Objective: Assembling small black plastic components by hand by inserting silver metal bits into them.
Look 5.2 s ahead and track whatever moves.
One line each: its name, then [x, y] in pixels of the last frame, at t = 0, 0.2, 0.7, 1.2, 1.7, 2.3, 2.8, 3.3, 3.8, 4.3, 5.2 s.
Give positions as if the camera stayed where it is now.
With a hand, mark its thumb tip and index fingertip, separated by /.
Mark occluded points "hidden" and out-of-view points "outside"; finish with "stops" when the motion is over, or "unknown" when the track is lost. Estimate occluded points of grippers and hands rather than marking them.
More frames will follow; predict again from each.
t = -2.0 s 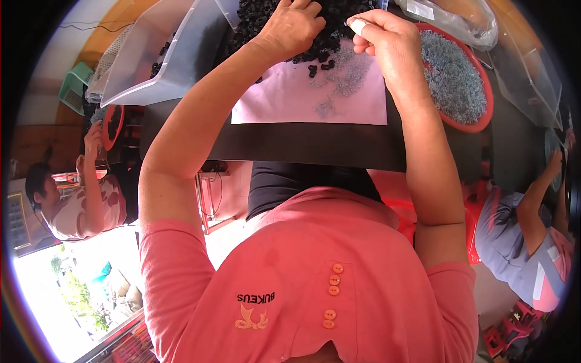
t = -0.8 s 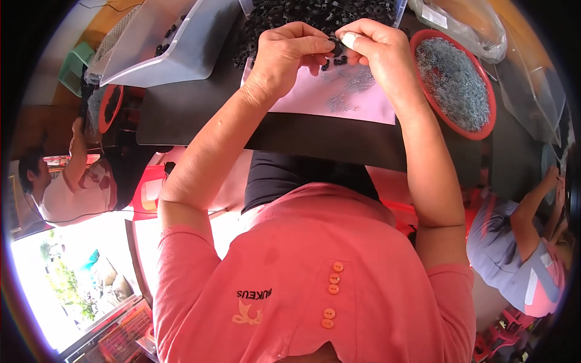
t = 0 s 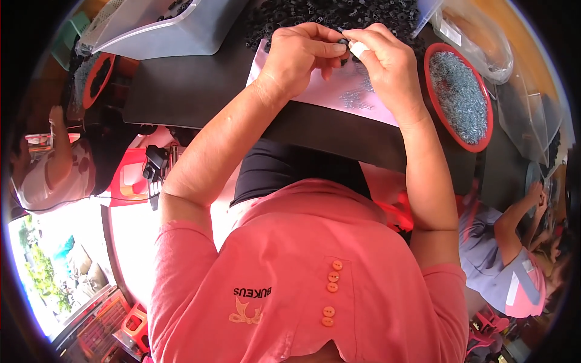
small black plastic component: [343, 44] [333, 31] [326, 24] [321, 22] [333, 25] [333, 31] [339, 34] [340, 34] [338, 35] [333, 37] [336, 33]
left hand: [339, 43]/[339, 40] [328, 32]/[329, 32] [321, 25]/[324, 25] [319, 24]/[321, 22] [328, 28]/[331, 25] [331, 33]/[332, 32] [336, 37]/[337, 34] [335, 39]/[335, 35] [334, 43]/[333, 36] [331, 43]/[328, 39] [327, 32]/[326, 31]
right hand: [359, 47]/[349, 34] [357, 47]/[346, 29] [354, 59]/[345, 58] [338, 57]/[333, 49] [352, 22]/[337, 12] [347, 24]/[335, 12] [351, 30]/[338, 24] [351, 34]/[341, 28] [346, 37]/[343, 31] [338, 41]/[341, 40] [333, 41]/[341, 32]

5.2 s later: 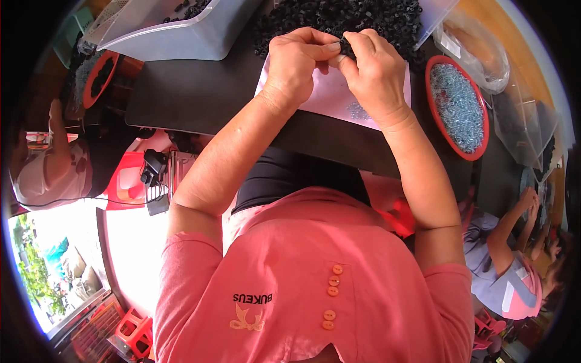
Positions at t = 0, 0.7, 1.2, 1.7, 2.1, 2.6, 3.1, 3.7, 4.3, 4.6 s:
small black plastic component: hidden hidden hidden [358, 69] [344, 60] [350, 58] [349, 60] hidden hidden hidden
silver metal bit: hidden hidden hidden hidden hidden hidden hidden [355, 65] [400, 45] [408, 46]
left hand: [335, 45]/[335, 43] outside [343, 80]/[348, 71] [349, 74]/[345, 67] [352, 75]/[345, 59] [352, 73]/[346, 55] [345, 75]/[344, 56] [338, 78]/[341, 67] [335, 78]/[333, 69] [345, 42]/[346, 38]
right hand: [341, 54]/[350, 46] [399, 25]/[401, 16] [412, 41]/[411, 36] [369, 59]/[364, 53] [351, 62]/[346, 60] [355, 59]/[350, 53] [355, 65]/[350, 53] [366, 63]/[362, 45] [412, 47]/[410, 35] [423, 49]/[420, 37]

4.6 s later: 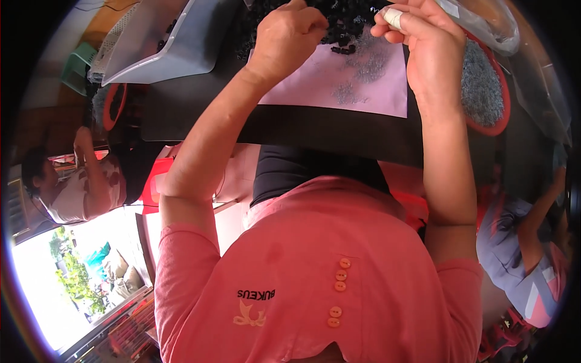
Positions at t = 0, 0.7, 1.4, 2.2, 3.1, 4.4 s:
small black plastic component: hidden hidden [337, 26] [331, 46] [299, 27] [313, 36]
silver metal bit: [378, 12] [370, 14] [368, 19] [334, 40] hidden hidden
left hand: [321, 26]/[321, 21] [326, 35]/[326, 30] [334, 33]/[334, 28] [328, 52]/[328, 44] [296, 32]/[299, 31] [310, 39]/[312, 36]
right hand: [394, 11]/outside [386, 13]/[382, 3] [379, 17]/[374, 8] [342, 39]/[330, 28] [331, 44]/[328, 40] [326, 34]/[316, 27]

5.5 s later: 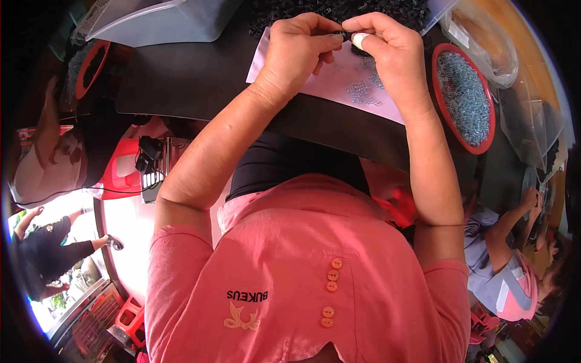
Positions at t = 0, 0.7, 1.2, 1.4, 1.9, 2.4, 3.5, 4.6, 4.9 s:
small black plastic component: [344, 35] [337, 35] [343, 32] [346, 33] [354, 45] [337, 36] hidden hidden hidden
left hand: [339, 37]/[340, 34] [333, 38]/[334, 36] [339, 34]/[339, 33] [340, 32]/[341, 32] [350, 49]/[350, 43] [335, 39]/[335, 35] outside [347, 35]/[346, 31] [333, 42]/[333, 35]
right hand: [360, 38]/[345, 25] [352, 30]/[348, 24] [359, 33]/[353, 24] [361, 35]/[349, 24] [366, 39]/[362, 33] [351, 34]/[341, 23] [376, 19]/[390, 2] [404, 35]/[402, 36] [401, 35]/[400, 36]

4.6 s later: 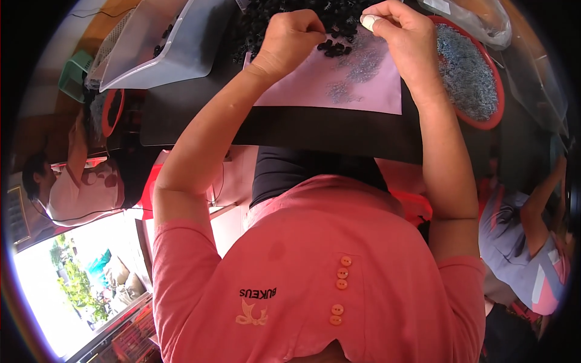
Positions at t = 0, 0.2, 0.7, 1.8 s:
silver metal bit: [361, 18] [360, 21] [330, 45] [349, 27]
left hand: [321, 38]/[320, 34] [309, 49]/[308, 42] [311, 62]/[313, 57] [299, 26]/[296, 19]
right hand: [366, 20]/[366, 22] [364, 22]/[364, 23] [339, 45]/[333, 37] [355, 29]/[350, 21]

